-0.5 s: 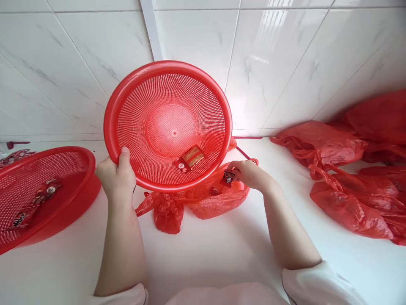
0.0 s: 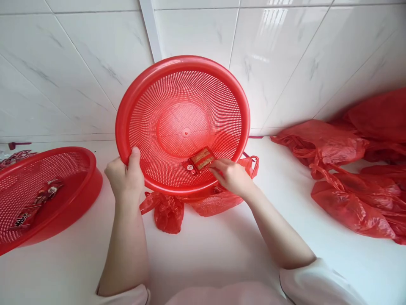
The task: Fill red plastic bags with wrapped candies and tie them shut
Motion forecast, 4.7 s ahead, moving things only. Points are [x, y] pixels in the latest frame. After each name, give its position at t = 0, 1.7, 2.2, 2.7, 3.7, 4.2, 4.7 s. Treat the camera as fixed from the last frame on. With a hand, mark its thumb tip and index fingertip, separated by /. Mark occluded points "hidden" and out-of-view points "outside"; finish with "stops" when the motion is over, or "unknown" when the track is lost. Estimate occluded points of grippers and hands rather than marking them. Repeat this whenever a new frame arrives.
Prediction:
red plastic colander: [183, 126] hidden hidden [161, 110] [205, 137] [188, 134] [163, 123]
red and gold snack packet: [202, 158] [202, 158] [202, 158] [202, 158] [194, 173] [191, 176] [191, 176]
red candy with round white logo: [190, 168] [208, 170] [204, 188] stops
red and white wrapped candy: hidden hidden hidden hidden hidden [204, 177] [212, 173]
right hand: [212, 170]/[208, 169] [210, 176]/[211, 180] [215, 179]/[211, 180] [208, 184]/[205, 176] [204, 176]/[198, 160] [209, 179]/[203, 174] [217, 174]/[214, 171]

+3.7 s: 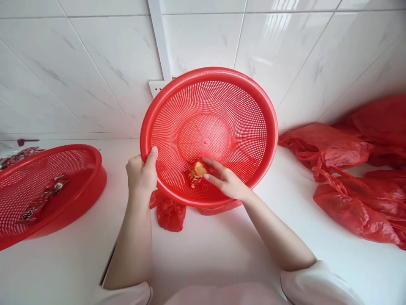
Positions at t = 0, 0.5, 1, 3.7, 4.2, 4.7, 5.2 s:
red plastic colander: [209, 137] [191, 134] [168, 123] [153, 159] [153, 161] [85, 193] [33, 193]
red plastic colander: [48, 192] [48, 192] [48, 192] [48, 192] [24, 171] outside [122, 143]
red and gold snack packet: [197, 172] [215, 192] stops
red and white wrapped candy: hidden [207, 176] [214, 172] hidden hidden hidden hidden
left hand: [155, 150]/[150, 168] [141, 148]/[137, 166] [121, 148]/[123, 163] unknown
right hand: [207, 174]/[201, 160] [211, 178]/[205, 173] [220, 174]/[216, 170] [223, 189]/[211, 192] [185, 171]/[181, 165] [133, 188]/[128, 176] [165, 273]/[145, 269]

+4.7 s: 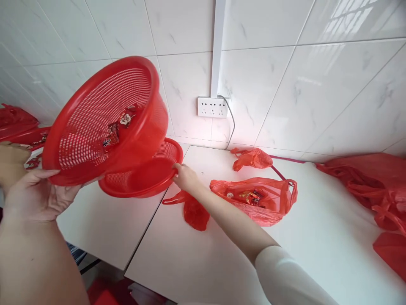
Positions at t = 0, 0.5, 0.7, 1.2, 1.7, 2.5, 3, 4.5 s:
red plastic colander: [142, 172] [116, 164] stops
red plastic colander: [107, 123] [174, 140] [186, 147] [184, 152] [188, 150] stops
red and gold snack packet: [244, 197] [244, 197] [244, 197] [248, 194] [252, 179] [253, 192] [251, 190] [251, 175]
left hand: [72, 167]/[74, 152] [147, 165]/[150, 157] [164, 166]/[168, 161] [169, 168]/[174, 166] [216, 173]/[216, 175] [257, 189]/[256, 194] [259, 194]/[258, 195] [248, 184]/[245, 190]
right hand: [173, 177]/[171, 167] [198, 248]/[183, 240] [233, 250]/[218, 240] [258, 199]/[247, 192] [257, 178]/[260, 190] [262, 181]/[261, 195] [260, 182]/[262, 195] [261, 179]/[257, 192]

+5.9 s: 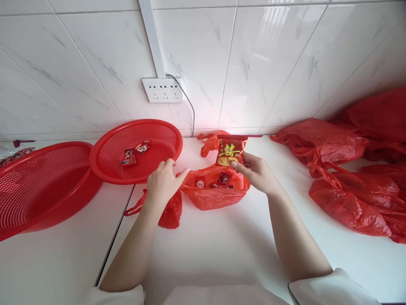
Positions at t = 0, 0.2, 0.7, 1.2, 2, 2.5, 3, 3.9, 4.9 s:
red plastic bag with candies: [214, 188] [214, 186] [206, 181] [211, 181] [211, 181] [211, 181] [211, 181] [206, 183] [214, 180]
red and gold snack packet: [231, 152] [233, 149] [226, 154] [208, 165] [202, 167] [201, 166] [209, 164] [220, 157] [205, 179]
left hand: [188, 169]/[177, 166] [188, 175]/[183, 170] [172, 157]/[173, 153] [210, 177]/[212, 184] [208, 176]/[207, 185] [208, 175]/[208, 186] [203, 176]/[203, 188] [187, 165]/[180, 170] [183, 164]/[185, 162]
right hand: [233, 164]/[229, 161] [236, 163]/[233, 160] [228, 167]/[223, 164] [213, 175]/[203, 176] [209, 180]/[204, 183] [211, 179]/[206, 186] [216, 179]/[222, 189] [217, 176]/[232, 186] [253, 151]/[255, 145]

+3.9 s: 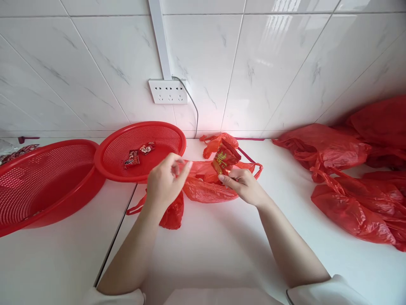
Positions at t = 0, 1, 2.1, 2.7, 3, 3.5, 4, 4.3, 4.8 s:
red plastic bag with candies: [211, 184] [218, 181] [208, 190] [203, 205] [208, 207] [208, 196] [221, 178] [226, 192] [225, 192]
red and gold snack packet: [225, 158] [209, 179] hidden hidden hidden hidden hidden hidden hidden
left hand: [192, 165]/[185, 169] [188, 164]/[189, 163] [213, 157]/[218, 169] [194, 191]/[205, 196] [201, 182]/[217, 185] [190, 165]/[195, 162] [164, 160]/[164, 159] [185, 168]/[184, 170] [183, 160]/[185, 159]
right hand: [221, 177]/[236, 188] [258, 154]/[259, 147] [224, 161]/[222, 157] [215, 182]/[211, 181] [218, 169]/[211, 162] [248, 150]/[236, 152] [307, 134]/[281, 143] [279, 142]/[271, 150] [219, 193]/[218, 171]

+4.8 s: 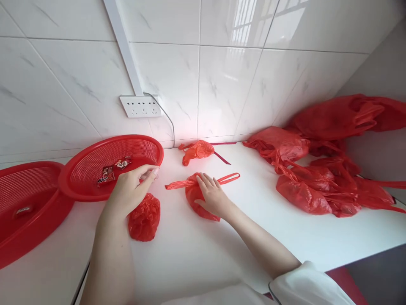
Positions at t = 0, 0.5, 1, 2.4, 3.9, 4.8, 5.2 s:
red plastic bag with candies: [203, 197] [212, 194] [354, 160] hidden hidden hidden hidden
empty red plastic bag: [144, 218] [144, 218] [144, 218] [175, 186] [179, 176] [186, 172] [192, 174]
left hand: [158, 172]/[160, 170] [165, 172]/[165, 171] [157, 170]/[156, 171] [177, 187]/[172, 169] [153, 193]/[146, 200] [160, 178]/[160, 170] [179, 186]/[188, 184]
right hand: [198, 199]/[196, 178] [229, 196]/[221, 185] [353, 160]/[358, 156] [192, 183]/[187, 185] [209, 167]/[203, 157] [216, 147]/[223, 157] [207, 156]/[215, 163]

